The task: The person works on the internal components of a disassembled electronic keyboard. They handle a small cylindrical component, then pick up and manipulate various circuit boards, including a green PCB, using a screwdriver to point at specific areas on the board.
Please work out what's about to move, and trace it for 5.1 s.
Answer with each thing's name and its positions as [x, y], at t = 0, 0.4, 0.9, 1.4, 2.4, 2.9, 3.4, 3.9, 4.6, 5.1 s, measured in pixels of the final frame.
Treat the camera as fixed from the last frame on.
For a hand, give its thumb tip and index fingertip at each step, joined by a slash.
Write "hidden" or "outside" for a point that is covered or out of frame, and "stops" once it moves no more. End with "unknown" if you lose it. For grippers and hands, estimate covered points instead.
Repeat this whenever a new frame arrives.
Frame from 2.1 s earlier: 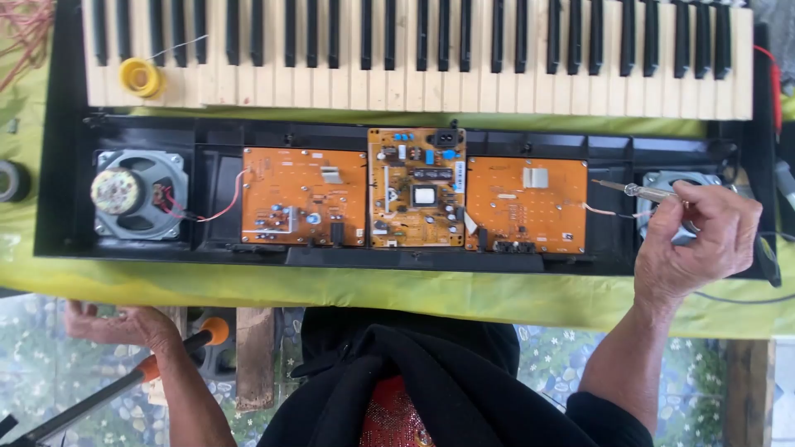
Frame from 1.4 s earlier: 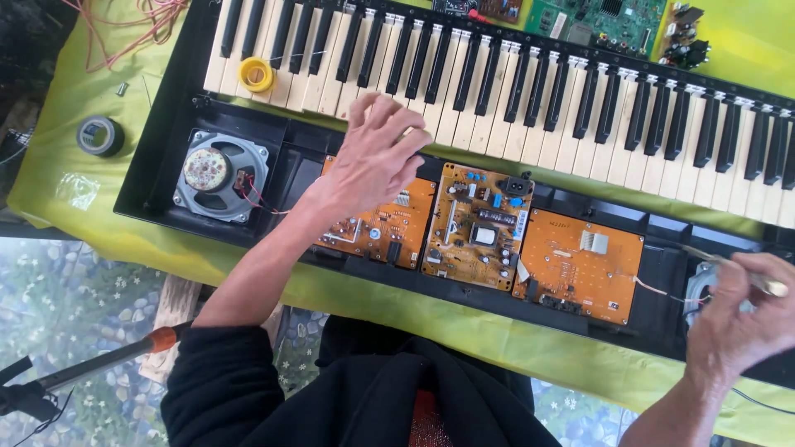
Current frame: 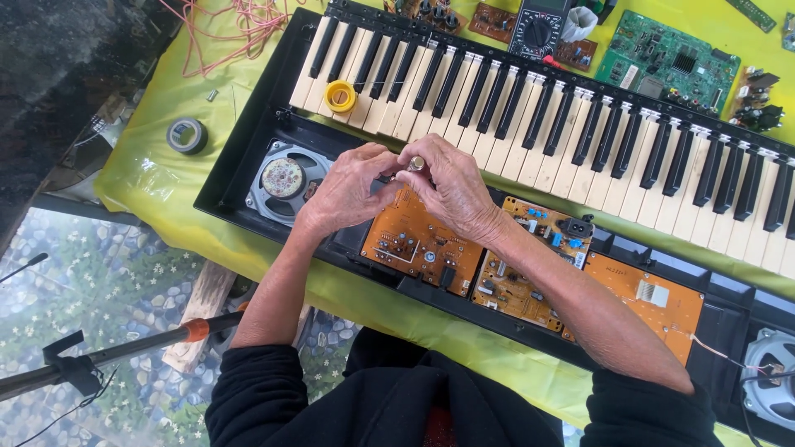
clear-handled tester screwdriver: [415, 165] [406, 164] [406, 164] [402, 170] [408, 159] [408, 157] [407, 159] [403, 150] [397, 147] [394, 149]
left hand: [397, 185]/[396, 178] [395, 181]/[386, 180] [393, 180]/[383, 180] [394, 185]/[385, 182] [398, 169]/[403, 166] [399, 178]/[396, 173] [398, 175]/[394, 173] [394, 171]/[390, 174] stops
right hand: [399, 173]/[403, 161] [392, 173]/[394, 162] [392, 173]/[394, 161] [391, 177]/[393, 168] [394, 167]/[393, 156] [394, 169]/[392, 159] [393, 170]/[392, 161] [391, 160]/[395, 140] [380, 149]/[374, 131] [377, 150]/[372, 131]

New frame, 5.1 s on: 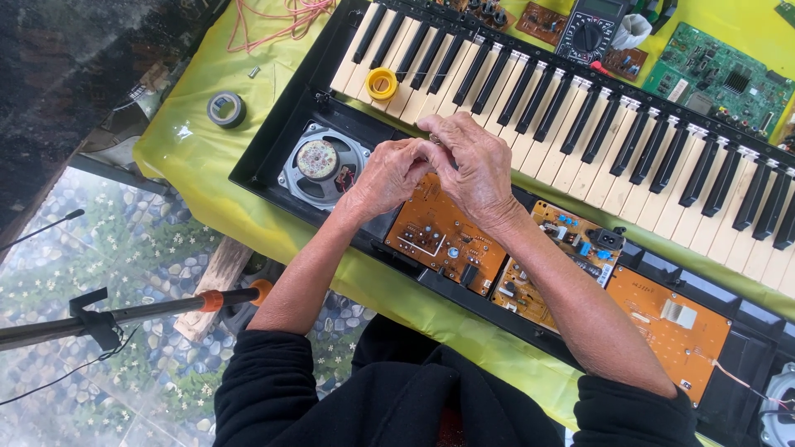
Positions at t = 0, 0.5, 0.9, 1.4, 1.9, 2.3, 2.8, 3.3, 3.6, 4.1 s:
clear-handled tester screwdriver: [437, 140] [436, 138] [435, 139] [433, 139] [433, 143] [432, 144] [425, 151] [436, 147] [438, 158] [432, 148]
left hand: [430, 161]/[432, 163] [431, 161]/[431, 163] [431, 162]/[431, 164] [431, 162]/[431, 163] [433, 162]/[428, 168] [421, 158]/[437, 169] [422, 161]/[424, 171] [426, 155]/[444, 180] [440, 159]/[425, 174] [444, 163]/[422, 174]
right hand: [422, 139]/[421, 120] [420, 138]/[419, 120] [422, 138]/[419, 120] [419, 139]/[418, 121] [416, 141]/[417, 126] [419, 143]/[424, 126] [431, 150]/[414, 140] [413, 144]/[451, 142] [442, 148]/[434, 144] [428, 156]/[423, 139]

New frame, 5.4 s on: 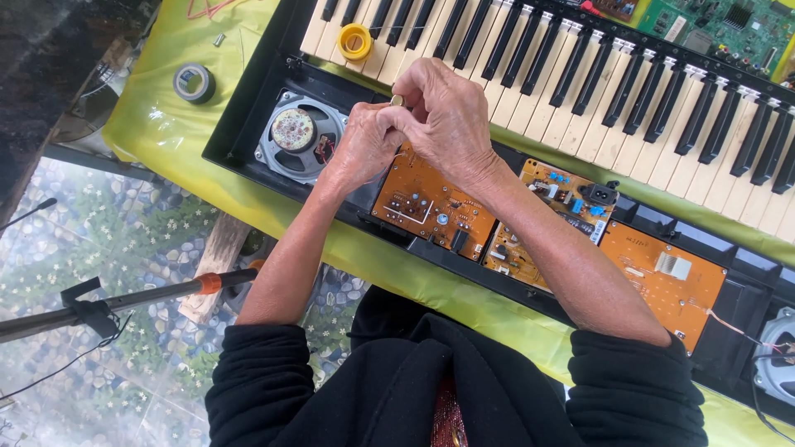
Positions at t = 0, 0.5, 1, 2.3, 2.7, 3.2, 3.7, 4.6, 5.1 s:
clear-handled tester screwdriver: [397, 103] [403, 97] [398, 95] [414, 101] [408, 102] [408, 95] [401, 99] [408, 98] [413, 104]
left hand: [392, 129]/[416, 139] [407, 124]/[398, 136] [408, 126]/[406, 136] [412, 126]/[407, 131] [409, 129]/[405, 132] [413, 129]/[412, 130] [402, 129]/[398, 138] [414, 130]/[413, 135] [423, 127]/[423, 134]
right hand: [397, 105]/[403, 101] [394, 98]/[403, 93] [385, 108]/[398, 84] [389, 98]/[403, 85] [398, 101]/[392, 83] [402, 100]/[406, 76] [406, 96]/[393, 80] [398, 104]/[413, 93] [403, 107]/[409, 101]

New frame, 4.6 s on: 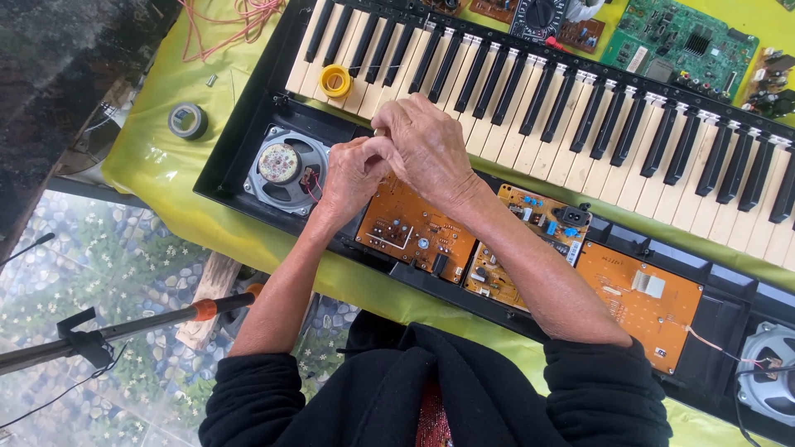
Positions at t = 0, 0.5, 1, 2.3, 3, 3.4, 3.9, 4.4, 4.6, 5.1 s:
clear-handled tester screwdriver: [380, 134] [385, 139] [390, 132] [385, 141] [381, 152] [388, 153] hidden hidden hidden hidden
left hand: [390, 161]/[389, 166] [397, 160]/[397, 166] [399, 160]/[395, 162] [386, 164]/[384, 165] [403, 169]/[391, 168] [385, 153]/[382, 155] [389, 159]/[387, 162] [390, 159]/[387, 160] [378, 161]/[375, 163] [376, 171]/[386, 151]

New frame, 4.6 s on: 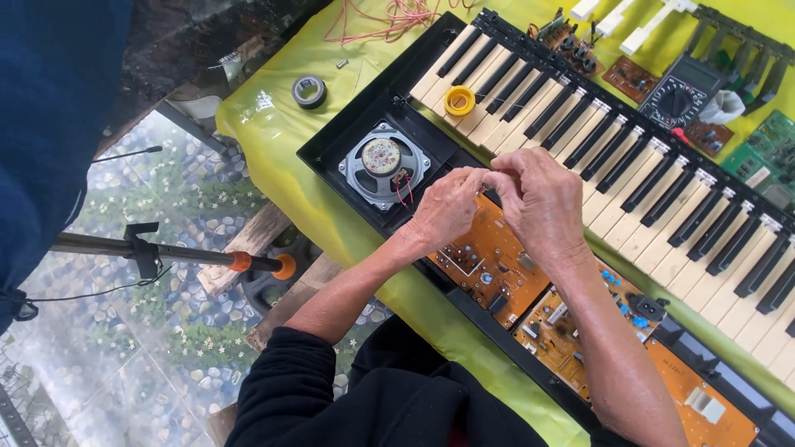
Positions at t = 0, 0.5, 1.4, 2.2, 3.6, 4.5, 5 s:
clear-handled tester screwdriver: hidden hidden [488, 173] [486, 174] [468, 164] [612, 313] [727, 342]
left hand: [480, 189]/[476, 189] [474, 197]/[492, 183] [488, 186]/[479, 187] [496, 196]/[497, 193] [485, 181]/[466, 189] [613, 289]/[616, 286] [619, 258]/[612, 256]
right hand: [486, 171]/[495, 166] [484, 170]/[493, 163] [487, 152]/[487, 148] [631, 390]/[645, 373] [683, 373]/[690, 369] [645, 387]/[711, 363] [750, 369]/[773, 365]

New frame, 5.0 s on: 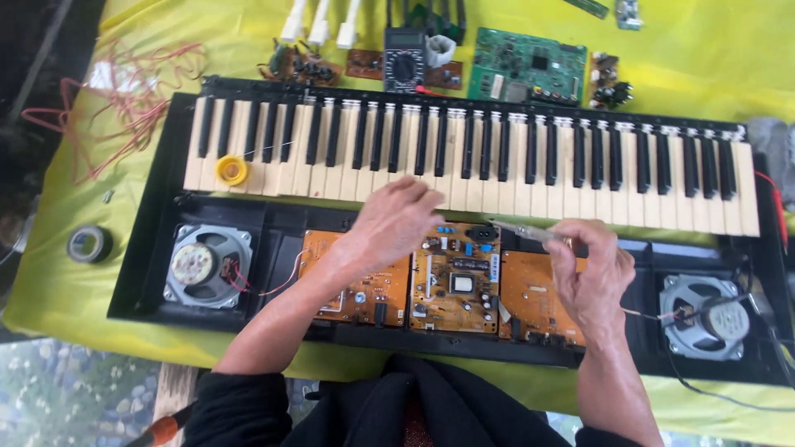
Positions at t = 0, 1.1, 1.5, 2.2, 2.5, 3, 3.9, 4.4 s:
clear-handled tester screwdriver: [532, 232] [567, 235] [573, 238] [532, 211] [543, 213] [542, 210] [528, 210] [526, 212]
tan power supply board with blue capacitors and black socket: [455, 277] [467, 279] [477, 273] [469, 221] [477, 217] [473, 213] [474, 207] [474, 205]
left hand: [434, 216]/[431, 217] [443, 236]/[438, 220] [459, 231]/[468, 220] [435, 193]/[439, 179] [439, 191]/[443, 174] [428, 196]/[430, 197] [446, 211]/[438, 166] [448, 213]/[436, 163]
right hand: [552, 243]/[565, 228] [551, 233]/[556, 230] [579, 226]/[575, 230] [516, 218]/[520, 205] [522, 211]/[531, 206] [520, 206]/[526, 203] [519, 208]/[535, 178] [517, 208]/[534, 175]

